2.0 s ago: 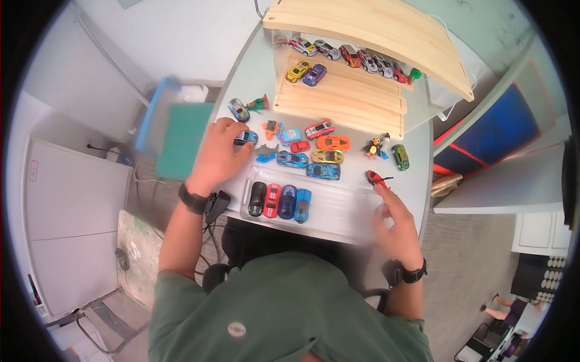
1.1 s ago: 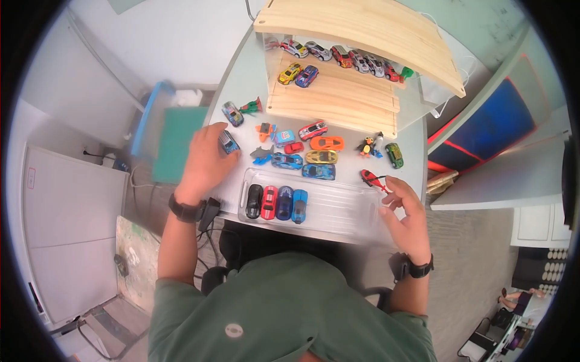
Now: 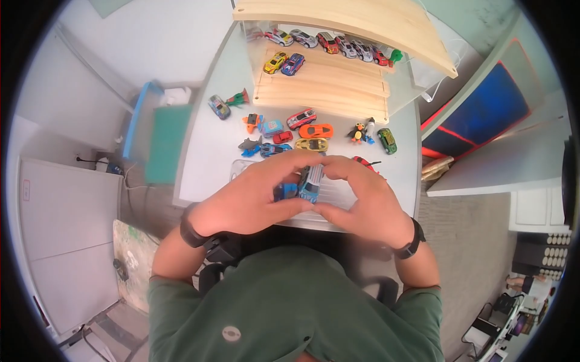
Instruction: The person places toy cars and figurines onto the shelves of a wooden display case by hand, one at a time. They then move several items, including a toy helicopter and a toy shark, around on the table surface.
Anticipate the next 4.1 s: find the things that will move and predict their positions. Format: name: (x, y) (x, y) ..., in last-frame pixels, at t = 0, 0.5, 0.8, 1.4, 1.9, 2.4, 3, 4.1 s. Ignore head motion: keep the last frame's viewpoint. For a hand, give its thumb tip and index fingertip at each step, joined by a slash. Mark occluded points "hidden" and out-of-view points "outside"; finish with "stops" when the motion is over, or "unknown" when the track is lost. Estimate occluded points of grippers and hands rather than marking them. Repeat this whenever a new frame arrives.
blue toy car with white striped roof: (311, 183) (313, 158) (318, 140) (320, 75) (314, 68) (310, 67) stops
left hand: (302, 206)/(320, 155) (312, 186)/(323, 129) (295, 185)/(303, 120) (208, 162)/(201, 136) (211, 162)/(206, 139) stops
right hand: (318, 208)/(326, 168) (316, 180)/(329, 140) (315, 166)/(331, 123) (315, 88)/(333, 71) (310, 79)/(326, 67) (306, 78)/(322, 66) stops

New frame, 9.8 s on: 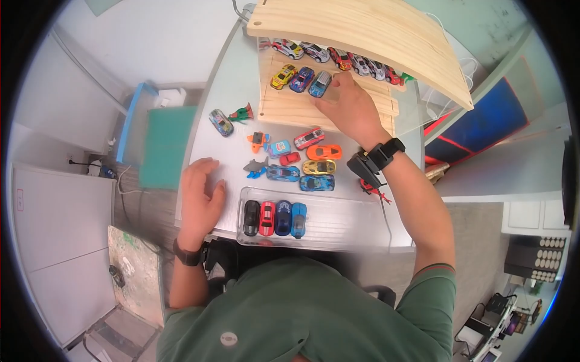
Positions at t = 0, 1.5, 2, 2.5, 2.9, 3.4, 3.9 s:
right hand: (316, 100)/(338, 84) (322, 101)/(338, 85) (318, 94)/(338, 87) (317, 97)/(337, 89) (316, 97)/(336, 87) (317, 98)/(337, 87) (363, 134)/(377, 117)

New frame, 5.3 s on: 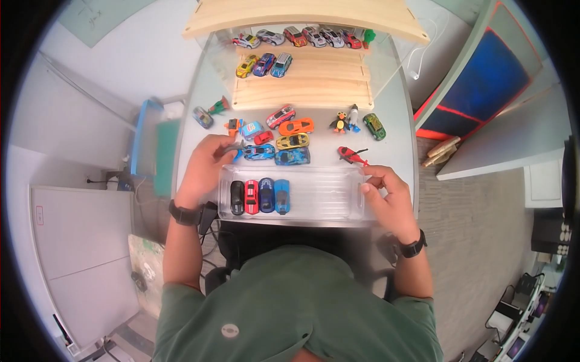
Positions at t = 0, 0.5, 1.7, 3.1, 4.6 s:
gray and blue toy shark: (235, 150) (223, 144) (228, 151) hidden (223, 150)
blue toy race car: (259, 152) (259, 152) (259, 152) (261, 150) (209, 152)
left hand: (232, 156)/(232, 141) (220, 143)/(221, 132) (221, 147)/(219, 133) (247, 156)/(247, 143) (206, 164)/(198, 157)
right hand: (360, 188)/(365, 171) (379, 184)/(380, 173) (380, 185)/(379, 175) (383, 186)/(379, 182) (363, 201)/(365, 189)

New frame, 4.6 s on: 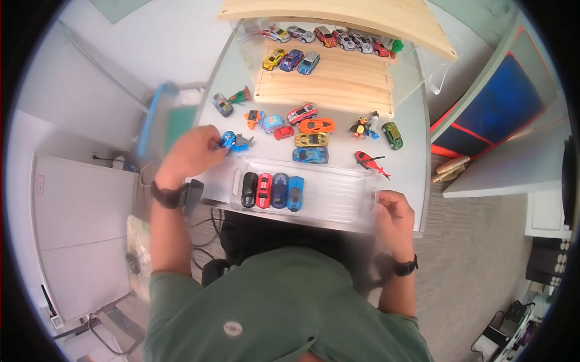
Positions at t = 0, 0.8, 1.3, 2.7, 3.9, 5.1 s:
blue toy race car: (227, 140) (230, 131) (236, 127) hidden hidden (229, 130)
clear plastic tray holding four toy cars: (307, 195) (307, 195) (308, 195) (330, 199) (337, 199) (341, 203)
red and white toy car: (302, 114) (302, 114) (302, 114) (302, 114) (303, 109) (327, 149)
left hand: (222, 152)/(215, 144) (226, 142)/(219, 132) (232, 131)/(223, 124) (262, 122)/(265, 113) (291, 117)/(281, 108) (319, 169)/(307, 159)
right hand: (375, 207)/(378, 196) (376, 206)/(378, 195) (375, 206)/(378, 196) (400, 205)/(403, 220) (414, 202)/(414, 215) (322, 178)/(338, 128)

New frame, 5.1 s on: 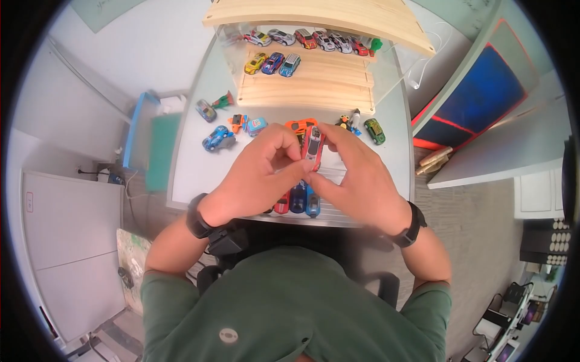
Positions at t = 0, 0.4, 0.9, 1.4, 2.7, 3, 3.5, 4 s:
red and white toy car: (313, 148) (305, 145) (318, 100) (313, 74) (308, 66) stops
left hand: (306, 168)/(295, 158) (296, 168)/(287, 157) (235, 161)/(230, 154) (217, 182)/(214, 180) (226, 185)/(220, 183) stops
right hand: (310, 177)/(322, 127) (303, 171)/(311, 123) (318, 123)/(332, 98) (311, 86)/(324, 73) (305, 78)/(320, 72) stops

